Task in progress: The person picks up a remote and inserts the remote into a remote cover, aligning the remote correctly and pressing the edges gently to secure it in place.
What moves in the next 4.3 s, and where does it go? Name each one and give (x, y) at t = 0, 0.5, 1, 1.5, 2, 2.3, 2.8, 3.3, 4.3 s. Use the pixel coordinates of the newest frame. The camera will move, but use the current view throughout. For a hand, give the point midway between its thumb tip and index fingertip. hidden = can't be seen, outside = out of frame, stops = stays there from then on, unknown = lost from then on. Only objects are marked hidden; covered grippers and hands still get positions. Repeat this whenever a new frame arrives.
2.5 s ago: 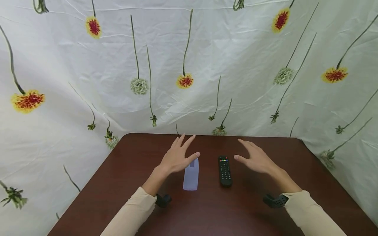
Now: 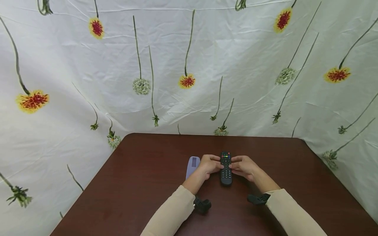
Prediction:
black remote control: (226, 168) (226, 164) (225, 158) (222, 150) (218, 143) (216, 141) stops
left hand: (216, 163) (216, 160) (215, 154) (211, 146) (207, 139) (205, 138) stops
right hand: (222, 163) (222, 159) (221, 152) (218, 144) (214, 137) (212, 136) (210, 136) (210, 138) (211, 140)

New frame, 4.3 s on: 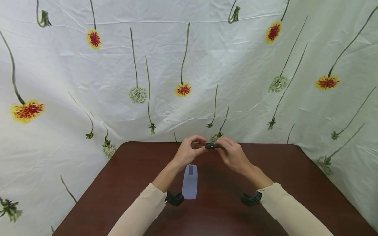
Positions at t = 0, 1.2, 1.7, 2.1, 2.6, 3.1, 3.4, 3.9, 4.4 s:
left hand: (200, 145) (201, 150) (201, 151) (200, 151) (201, 150) (201, 151) (199, 150) (189, 149) (180, 158)
right hand: (207, 146) (207, 151) (208, 152) (209, 150) (210, 142) (205, 146) (204, 144) (199, 144) (198, 146)

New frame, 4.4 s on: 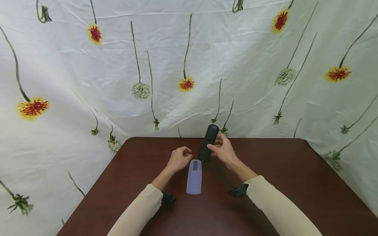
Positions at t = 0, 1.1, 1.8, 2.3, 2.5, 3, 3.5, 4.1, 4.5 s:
black remote control: (209, 143) (204, 152) (203, 155) (203, 156) (202, 156) (203, 153) (211, 141) (215, 132) (215, 129)
translucent lavender remote cover: (194, 176) (194, 177) (194, 177) (194, 177) (194, 177) (194, 175) (197, 164) (201, 155) (203, 154)
left hand: (184, 154) (185, 162) (184, 162) (184, 163) (184, 163) (185, 159) (190, 147) (194, 139) (195, 138)
right hand: (202, 142) (197, 150) (195, 151) (195, 152) (195, 152) (197, 149) (203, 140) (208, 131) (207, 127)

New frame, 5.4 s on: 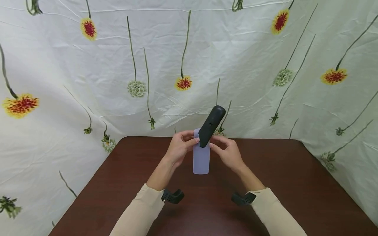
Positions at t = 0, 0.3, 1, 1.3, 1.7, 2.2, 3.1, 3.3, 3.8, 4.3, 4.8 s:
black remote control: (211, 126) (211, 125) (213, 126) (211, 126) (210, 127) (212, 127) (217, 131) (216, 131) (213, 131) (209, 133) (210, 134)
right hand: (202, 141) (201, 142) (200, 146) (199, 146) (200, 148) (204, 143) (205, 138) (207, 136) (205, 136) (203, 138) (201, 143)

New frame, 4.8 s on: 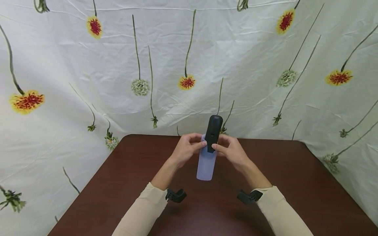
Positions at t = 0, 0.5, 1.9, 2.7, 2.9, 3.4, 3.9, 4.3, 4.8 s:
black remote control: (213, 134) (213, 136) (213, 146) (214, 147) (213, 148) (214, 150) (213, 147) (213, 143) (214, 141)
translucent lavender remote cover: (207, 158) (208, 153) (210, 140) (212, 137) (212, 137) (213, 134) (212, 127) (213, 123) (215, 120)
left hand: (199, 141) (200, 142) (202, 141) (199, 137) (202, 140) (203, 141) (202, 136) (202, 134) (203, 132)
right hand: (204, 143) (205, 142) (208, 143) (211, 143) (210, 144) (211, 145) (210, 141) (213, 133) (207, 142)

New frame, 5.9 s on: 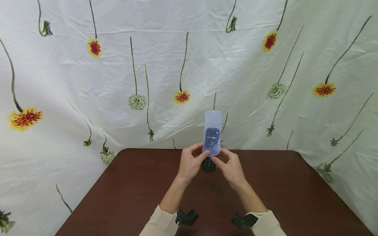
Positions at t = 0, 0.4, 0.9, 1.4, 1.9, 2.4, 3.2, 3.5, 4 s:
left hand: (202, 147) (201, 148) (207, 157) (206, 158) (205, 157) (200, 153) (201, 145) stops
right hand: (204, 152) (209, 146) (216, 144) (215, 147) (213, 149) (213, 148) (208, 150) (199, 161) (199, 160)

